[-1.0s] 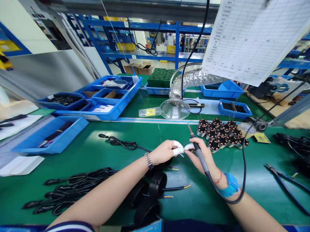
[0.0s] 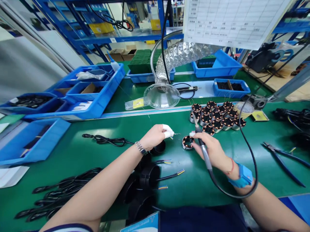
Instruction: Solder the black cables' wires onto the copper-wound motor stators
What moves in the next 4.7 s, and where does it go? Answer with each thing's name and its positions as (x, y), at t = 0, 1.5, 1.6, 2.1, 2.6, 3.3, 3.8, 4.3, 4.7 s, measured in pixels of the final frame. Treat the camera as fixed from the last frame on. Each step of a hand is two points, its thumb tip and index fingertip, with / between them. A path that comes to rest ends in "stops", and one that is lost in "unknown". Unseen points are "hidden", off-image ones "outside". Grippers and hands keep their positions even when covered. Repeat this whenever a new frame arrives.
grey soldering iron: (204, 152) (216, 131) (215, 130) (215, 130) (218, 130) (217, 140) (187, 145) (190, 140) (190, 139)
copper-wound motor stator: (188, 143) (187, 142) (187, 142) (187, 142) (187, 142) (187, 142) (185, 141) (183, 140) (182, 141)
black cable with round cap: (124, 142) (124, 140) (124, 140) (124, 140) (124, 140) (124, 141) (119, 142) (115, 143) (115, 143)
thin solder wire: hidden (154, 125) (154, 124) (154, 124) (154, 124) (154, 124) (144, 119) (142, 122) (148, 121)
right hand: (194, 145)/(191, 137) (199, 130)/(195, 129) (199, 130)/(195, 129) (198, 130)/(194, 129) (203, 129)/(199, 127) (201, 132)/(199, 125) (180, 140)/(173, 134) (179, 138)/(177, 128) (178, 138)/(177, 127)

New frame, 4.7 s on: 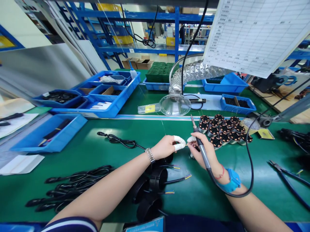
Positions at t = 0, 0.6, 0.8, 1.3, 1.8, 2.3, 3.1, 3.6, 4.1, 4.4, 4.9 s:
grey soldering iron: (201, 148) (201, 151) (203, 150) (201, 153) (200, 152) (226, 168) (229, 166) (229, 166) (230, 166) (228, 166) (204, 161)
black cable with round cap: (133, 144) (133, 145) (134, 144) (134, 144) (135, 144) (137, 145) stops
left hand: (185, 146)/(186, 147) (186, 147)/(185, 149) (185, 147)/(184, 149) (185, 147)/(184, 150) (185, 147)/(184, 150) (185, 151)/(184, 155) (184, 151)/(184, 155) (185, 151)/(185, 155) (185, 151)/(185, 155) (186, 150)/(185, 155) (186, 147)/(185, 152)
right hand: (190, 146)/(191, 135) (191, 147)/(189, 138) (192, 147)/(191, 137) (191, 151)/(189, 141) (191, 151)/(189, 139) (209, 159)/(206, 150) (211, 160)/(207, 157) (210, 161)/(206, 157) (212, 160)/(207, 156) (210, 159)/(208, 151) (197, 154)/(192, 147)

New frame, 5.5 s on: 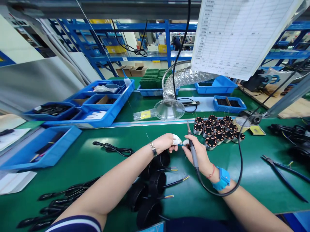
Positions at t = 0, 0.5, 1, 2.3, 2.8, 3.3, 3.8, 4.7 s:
grey soldering iron: (193, 150) (197, 154) (199, 155) (199, 158) (195, 155) (215, 162) (221, 163) (221, 162)
black cable with round cap: (130, 152) (132, 152) (131, 152) (133, 151) (135, 151) stops
thin solder wire: (148, 137) (150, 131) (152, 133) hidden (157, 131) stops
left hand: (182, 143)/(180, 146) (175, 145)/(175, 146) (182, 150)/(182, 150) (183, 152)/(183, 155) (181, 151)/(182, 154) stops
right hand: (185, 148)/(185, 138) (186, 150)/(187, 139) (186, 151)/(187, 139) (192, 157)/(191, 145) (188, 153)/(186, 143) (199, 154)/(197, 146) (205, 158)/(200, 154) (204, 158)/(200, 154)

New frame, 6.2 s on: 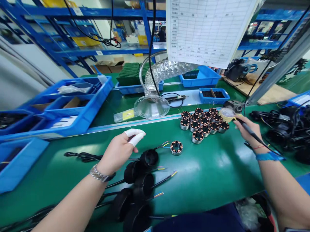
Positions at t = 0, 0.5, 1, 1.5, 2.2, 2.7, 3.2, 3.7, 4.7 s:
grey soldering iron: (247, 128) (183, 154) (189, 136) (181, 154) (184, 145) (182, 140) (181, 139) (182, 139) (181, 145)
copper-wound motor stator: (176, 148) (176, 148) (182, 155) (173, 147) (179, 147) (179, 147) (179, 147) (179, 147) hidden
black cable with round cap: (104, 158) (111, 158) (95, 162) (102, 154) (111, 154) (114, 153) stops
left hand: (145, 135)/(146, 133) (161, 148)/(163, 143) (151, 149)/(146, 158) (153, 141)/(154, 139) (165, 141)/(165, 146) (169, 142)/(169, 142) (170, 141)/(170, 141) (169, 142)/(170, 140) (166, 144)/(166, 146)
right hand: (234, 123)/(234, 118) (177, 155)/(173, 149) (176, 142)/(175, 139) (175, 154)/(173, 146) (179, 143)/(175, 136) (177, 140)/(174, 131) (175, 140)/(174, 131) (176, 139)/(175, 131) (178, 143)/(174, 137)

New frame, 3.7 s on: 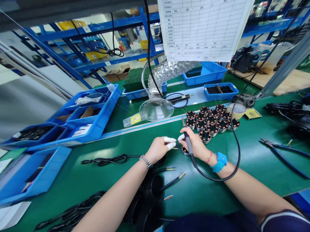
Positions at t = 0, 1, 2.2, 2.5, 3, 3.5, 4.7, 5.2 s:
grey soldering iron: (188, 141) (188, 148) (189, 147) (189, 147) (188, 154) (191, 153) (188, 152) (189, 151)
left hand: (175, 144)/(176, 142) (172, 147)/(172, 149) (176, 146)/(177, 147) (177, 146)/(177, 147) (172, 150)/(176, 147) (176, 150)/(178, 149) (177, 150)/(180, 148) (177, 149)/(180, 147)
right hand: (182, 142)/(180, 133) (185, 145)/(180, 139) (182, 145)/(180, 136) (182, 145)/(180, 136) (184, 151)/(179, 144) (186, 149)/(182, 142) stops

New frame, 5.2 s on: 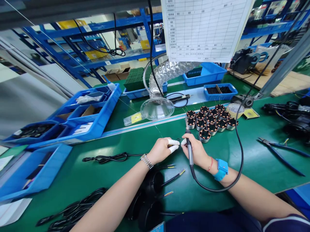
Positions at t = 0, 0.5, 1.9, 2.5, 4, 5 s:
grey soldering iron: (189, 149) (194, 147) (180, 138) (187, 134) (192, 153) (190, 154)
copper-wound motor stator: hidden (186, 146) (177, 135) (168, 120) stops
black cable with round cap: (125, 157) (124, 157) (111, 143) (116, 137) stops
copper-wound motor stator: (204, 135) (204, 135) (204, 135) hidden (184, 151) (183, 149)
left hand: (177, 147)/(180, 145) (168, 141)/(171, 135) (102, 151)/(98, 147) (92, 141)/(90, 134) (175, 143)/(173, 147) (178, 146)/(174, 149)
right hand: (185, 146)/(181, 139) (187, 145)/(185, 136) (180, 139)/(172, 135) (183, 132)/(180, 126) (187, 156)/(183, 146) (187, 155)/(182, 146)

